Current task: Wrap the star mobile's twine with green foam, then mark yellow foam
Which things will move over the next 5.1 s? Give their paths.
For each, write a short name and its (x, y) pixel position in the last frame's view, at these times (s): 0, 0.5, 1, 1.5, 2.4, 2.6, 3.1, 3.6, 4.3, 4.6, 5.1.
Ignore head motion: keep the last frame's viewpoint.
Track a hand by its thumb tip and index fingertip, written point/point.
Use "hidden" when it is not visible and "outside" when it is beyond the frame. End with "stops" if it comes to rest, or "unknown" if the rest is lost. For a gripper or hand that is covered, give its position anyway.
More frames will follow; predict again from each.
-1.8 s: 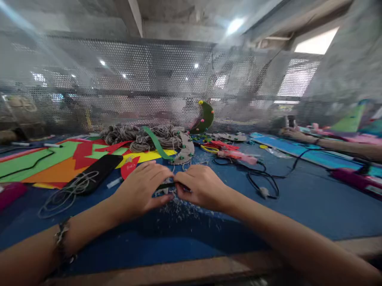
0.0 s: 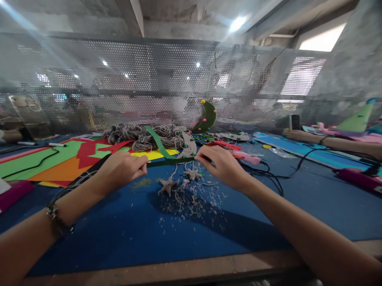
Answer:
long green strip: (170, 162) (165, 151) (162, 154) (165, 157) (192, 216) (185, 211) (184, 215) (187, 207) (178, 204) (175, 213) (170, 214)
left hand: (142, 167)/(139, 172) (122, 148)/(119, 152) (118, 144)/(118, 148) (117, 142)/(114, 148) (154, 165)/(154, 176) (153, 161)/(158, 168) (159, 168)/(156, 175) (157, 167)/(159, 172) (158, 169)/(159, 176) (160, 173)/(158, 187) (161, 170)/(158, 185)
right hand: (197, 157)/(200, 163) (205, 151)/(209, 157) (203, 162)/(206, 169) (209, 172)/(213, 180) (156, 186)/(160, 182) (154, 179)/(161, 177) (160, 174)/(162, 178) (160, 173)/(162, 179) (164, 175)/(167, 178) (161, 171)/(169, 181) (161, 169)/(168, 180)

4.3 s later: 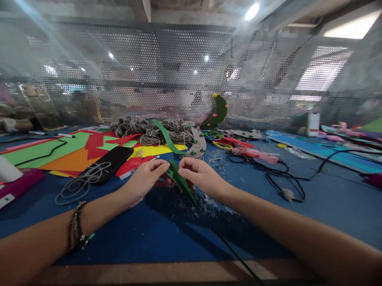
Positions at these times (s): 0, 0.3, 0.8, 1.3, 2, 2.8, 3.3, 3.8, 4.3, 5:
long green strip: (194, 203) (192, 213) (186, 213) (176, 216) (169, 213) (169, 213) (176, 213) (173, 213) (179, 211) (172, 211)
left hand: (172, 164)/(172, 172) (175, 168)/(171, 183) (175, 165)/(171, 181) (174, 163)/(172, 180) (176, 163)/(173, 180) (176, 164)/(175, 183) (178, 164)/(175, 183) (173, 161)/(171, 180) (178, 166)/(172, 183) (178, 168)/(178, 187)
right hand: (178, 171)/(182, 174) (176, 166)/(184, 177) (175, 165)/(183, 177) (173, 167)/(179, 180) stops

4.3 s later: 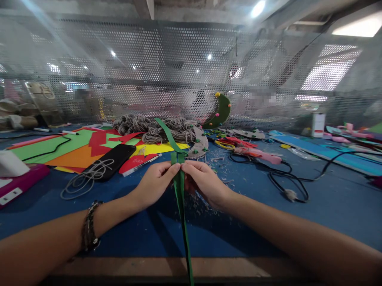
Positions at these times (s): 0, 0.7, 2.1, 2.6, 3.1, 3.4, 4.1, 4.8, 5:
long green strip: (181, 208) (175, 208) (169, 206) (172, 202) (177, 200) (174, 197) (175, 194) (175, 192) (174, 189)
left hand: (181, 164)/(175, 181) (181, 166)/(181, 185) (176, 159)/(174, 181) (179, 164)/(181, 186) (181, 166)/(181, 187) (175, 161)/(172, 180) (179, 164)/(174, 183) (178, 163)/(174, 183) (175, 158)/(168, 177)
right hand: (180, 165)/(185, 178) (179, 162)/(184, 178) (179, 164)/(184, 180) (178, 165)/(183, 182) (180, 160)/(186, 180) (178, 166)/(183, 183) (179, 165)/(185, 182) (177, 165)/(184, 185) (177, 168)/(188, 189)

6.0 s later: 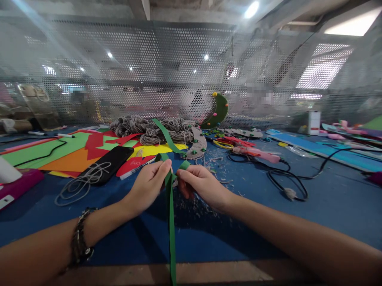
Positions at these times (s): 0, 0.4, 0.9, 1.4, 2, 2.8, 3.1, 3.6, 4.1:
long green strip: (171, 189) (177, 189) (173, 184) (177, 184) (177, 181) (176, 179) (175, 179) (180, 177) (175, 177)
left hand: (173, 161)/(165, 181) (180, 169)/(177, 191) (172, 162)/(165, 180) (178, 169)/(172, 188) (177, 165)/(167, 184) (178, 168)/(171, 187) (176, 167)/(169, 187) (178, 170)/(165, 188) (173, 164)/(164, 183)
right hand: (175, 171)/(184, 191) (177, 166)/(184, 188) (177, 171)/(185, 190) (176, 168)/(184, 184) (181, 162)/(186, 180) (180, 163)/(186, 183) (176, 169)/(182, 188) (179, 163)/(185, 186) (178, 169)/(186, 187)

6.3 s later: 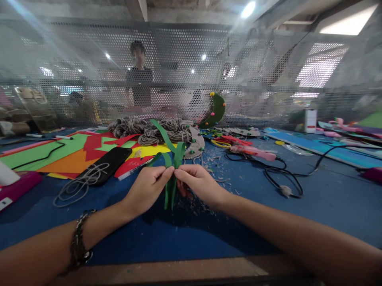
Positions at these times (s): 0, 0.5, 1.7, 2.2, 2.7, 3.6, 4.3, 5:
long green strip: (175, 167) (176, 169) (178, 162) (182, 160) (185, 164) (178, 156) (187, 149) (194, 139)
narrow green strip: hidden hidden hidden hidden hidden hidden (160, 149) (137, 175)
left hand: (173, 167)/(160, 185) (170, 165)/(157, 183) (173, 169)/(162, 184) (174, 168)/(161, 184) (170, 165)/(158, 182) (174, 169)/(168, 180) (168, 161)/(159, 177) (176, 143)/(180, 125)
right hand: (174, 171)/(181, 187) (173, 174)/(180, 189) (174, 168)/(180, 185) (178, 164)/(183, 181) (174, 172)/(181, 192) (173, 168)/(180, 183) (182, 158)/(185, 172) (194, 151)/(192, 157)

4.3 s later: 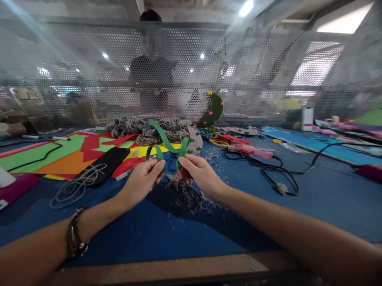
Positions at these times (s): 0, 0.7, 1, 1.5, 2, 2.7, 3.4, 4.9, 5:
long green strip: (184, 149) (190, 139) (184, 148) (183, 139) (171, 164) (174, 157) (175, 160) stops
narrow green strip: (156, 149) (134, 176) stops
left hand: (165, 161)/(156, 177) (173, 143)/(177, 126) (179, 146)/(188, 138) (179, 141)/(177, 145) (187, 153)/(187, 149) (177, 162)/(169, 148) (175, 164)/(168, 165) (176, 163)/(173, 162) (175, 163)/(172, 166)
right hand: (178, 158)/(182, 172) (190, 150)/(189, 157) (193, 148)/(187, 156) (214, 124)/(209, 127) (180, 162)/(169, 154) (180, 161)/(178, 167) (181, 163)/(177, 166) stops

